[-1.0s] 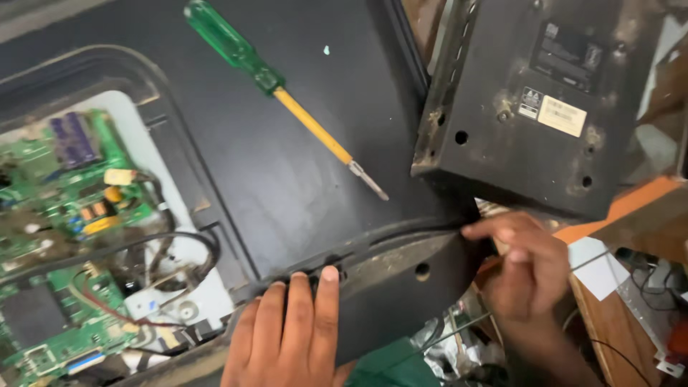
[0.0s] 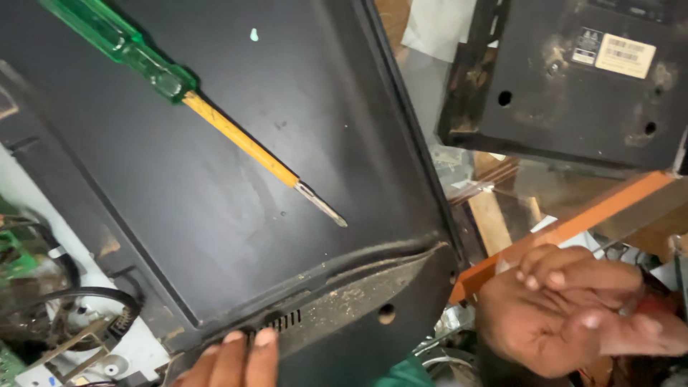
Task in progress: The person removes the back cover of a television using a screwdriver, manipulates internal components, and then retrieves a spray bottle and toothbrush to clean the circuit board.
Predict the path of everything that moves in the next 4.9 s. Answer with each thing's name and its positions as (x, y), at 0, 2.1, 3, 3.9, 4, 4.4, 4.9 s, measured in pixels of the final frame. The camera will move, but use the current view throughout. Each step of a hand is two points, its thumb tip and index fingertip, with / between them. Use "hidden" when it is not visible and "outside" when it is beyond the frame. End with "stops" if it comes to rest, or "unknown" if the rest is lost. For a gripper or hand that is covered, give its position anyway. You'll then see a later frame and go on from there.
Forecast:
black flat-screen television: (183, 183) outside outside outside outside outside outside
left hand: (268, 344)/(261, 335) outside outside outside outside outside outside
right hand: (600, 307)/(635, 305) outside/(37, 381) outside outside outside outside outside

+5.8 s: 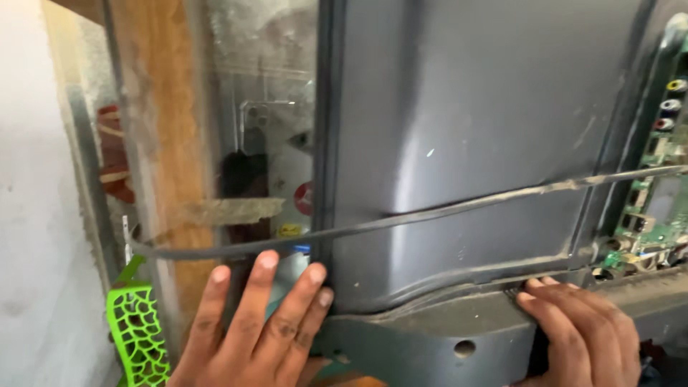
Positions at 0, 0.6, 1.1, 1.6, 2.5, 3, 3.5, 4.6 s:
black flat-screen television: (548, 172) (543, 172) (517, 198) (660, 258) outside (604, 132) outside outside
left hand: (328, 356)/(314, 286) (329, 352)/(315, 275) (324, 345)/(309, 268) (427, 319)/(450, 285) (425, 347)/(476, 292) (637, 287)/outside (645, 240)/outside (517, 294)/(567, 278)
right hand: (519, 327)/(530, 296) (455, 379)/(534, 293) (443, 348)/(521, 279) (435, 324)/(490, 284) (525, 310)/(626, 285) (645, 269)/outside (654, 257)/outside (634, 252)/outside

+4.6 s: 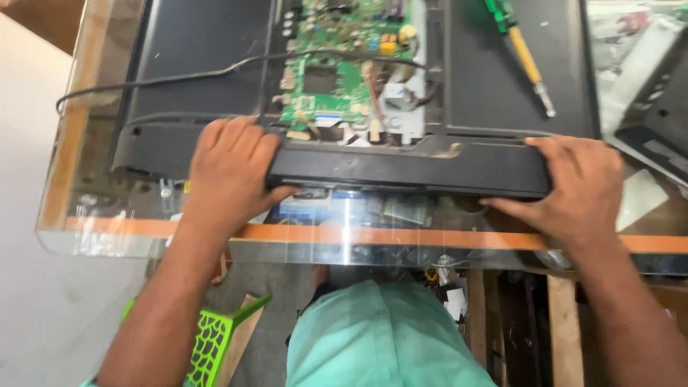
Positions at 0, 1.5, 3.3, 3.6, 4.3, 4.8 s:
black flat-screen television: (355, 59) (362, 81) (347, 97) (363, 102) stops
left hand: (288, 194)/(274, 145) (282, 197)/(272, 141) (219, 184)/(194, 122) (219, 175)/(183, 129) (211, 191)/(189, 129) (335, 198)/(329, 150)
right hand: (486, 204)/(532, 147) (515, 206)/(553, 147) unknown

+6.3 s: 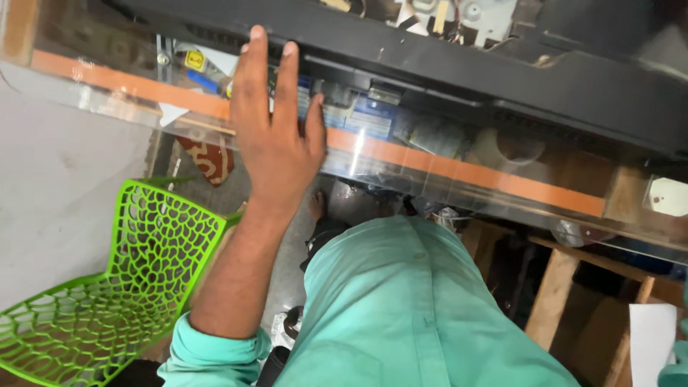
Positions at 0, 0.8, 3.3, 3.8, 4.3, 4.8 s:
black flat-screen television: (430, 43) (367, 71) outside outside outside outside
green-handled screwdriver with yellow shaft: hidden hidden hidden hidden (659, 129) (649, 143)
thin metal pry tool with yellow grip: hidden hidden hidden (602, 290) outside outside
left hand: (316, 98)/(291, 53) (335, 273)/(335, 258) (569, 152)/(627, 89) (550, 176)/(608, 109) (627, 204)/(666, 158) (616, 210)/(654, 166)

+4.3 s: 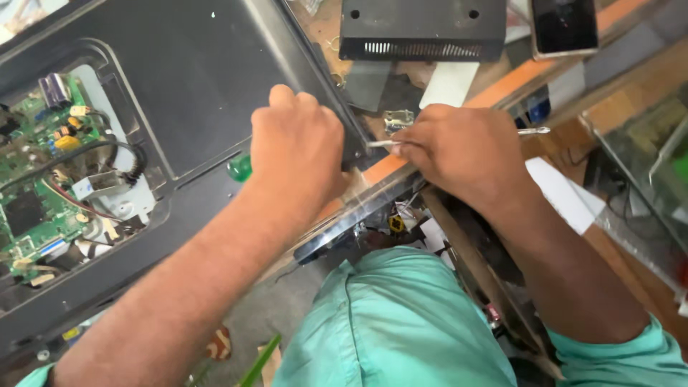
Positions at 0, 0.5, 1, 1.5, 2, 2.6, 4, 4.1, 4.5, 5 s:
black flat-screen television: (97, 156) (105, 155) (103, 159) (117, 147) (123, 163) (108, 162) (151, 164) (154, 165) (144, 182) (139, 177)
green-handled screwdriver with yellow shaft: (241, 168) (226, 194) (226, 189) (224, 186) (275, 169) (265, 147) (265, 138) (265, 137) (272, 131) (280, 122)
thin metal pry tool with yellow grip: (457, 138) (444, 130) (440, 118) (427, 134) (424, 127) (421, 132) (443, 138) (443, 135) (411, 149) (425, 142)
left hand: (338, 177)/(315, 142) (335, 188)/(306, 157) (329, 188)/(312, 165) (329, 186)/(312, 166) (346, 169)/(345, 162) (358, 182)/(327, 163) (352, 185)/(333, 158) (351, 186)/(333, 159) (356, 181)/(346, 158) (354, 173)/(349, 156)
right hand: (402, 148)/(402, 140) (384, 145)/(399, 148) (384, 149)/(394, 150) (400, 170)/(395, 156) (382, 155)/(389, 143) (374, 162)/(381, 151) (374, 165)/(393, 157) (374, 164)/(386, 155) (375, 160)/(371, 157) (384, 166)/(388, 162)

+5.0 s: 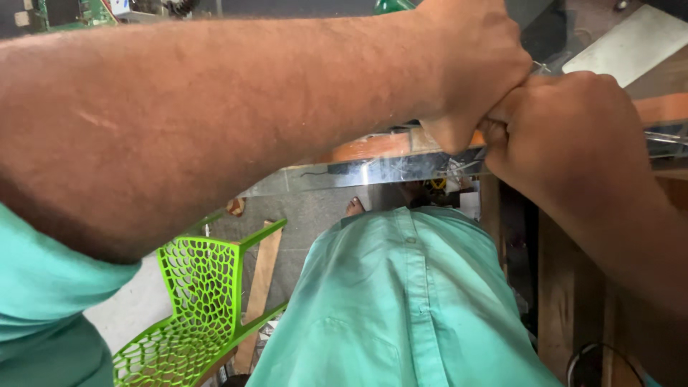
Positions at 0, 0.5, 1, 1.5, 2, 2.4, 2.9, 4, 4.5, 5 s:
black flat-screen television: (204, 9) (195, 15) (233, 2) outside (313, 119) (350, 102) (438, 59) outside outside outside
green-handled screwdriver with yellow shaft: (393, 5) (393, 18) (372, 25) (364, 26) hidden hidden hidden (304, 136) hidden hidden
thin metal pry tool with yellow grip: (575, 124) (570, 131) (517, 97) (490, 78) (536, 56) (579, 36) (643, 5) outside outside hidden
left hand: (449, 119)/(455, 94) (434, 126)/(437, 108) (434, 138)/(458, 107) (432, 144)/(440, 109) (409, 143)/(438, 102) (345, 117)/(374, 77) (515, 70)/(540, 42) (242, 60)/(259, 59) (61, 90)/(41, 90) (95, 102)/(33, 40)
right hand: (495, 129)/(504, 126) (518, 127)/(535, 106) (468, 121)/(495, 107) (465, 126)/(485, 103) (458, 114)/(489, 66) (504, 86)/(517, 62) (568, 27)/(564, 28) (399, 34)/outside (343, 56)/outside (288, 85)/(299, 28)

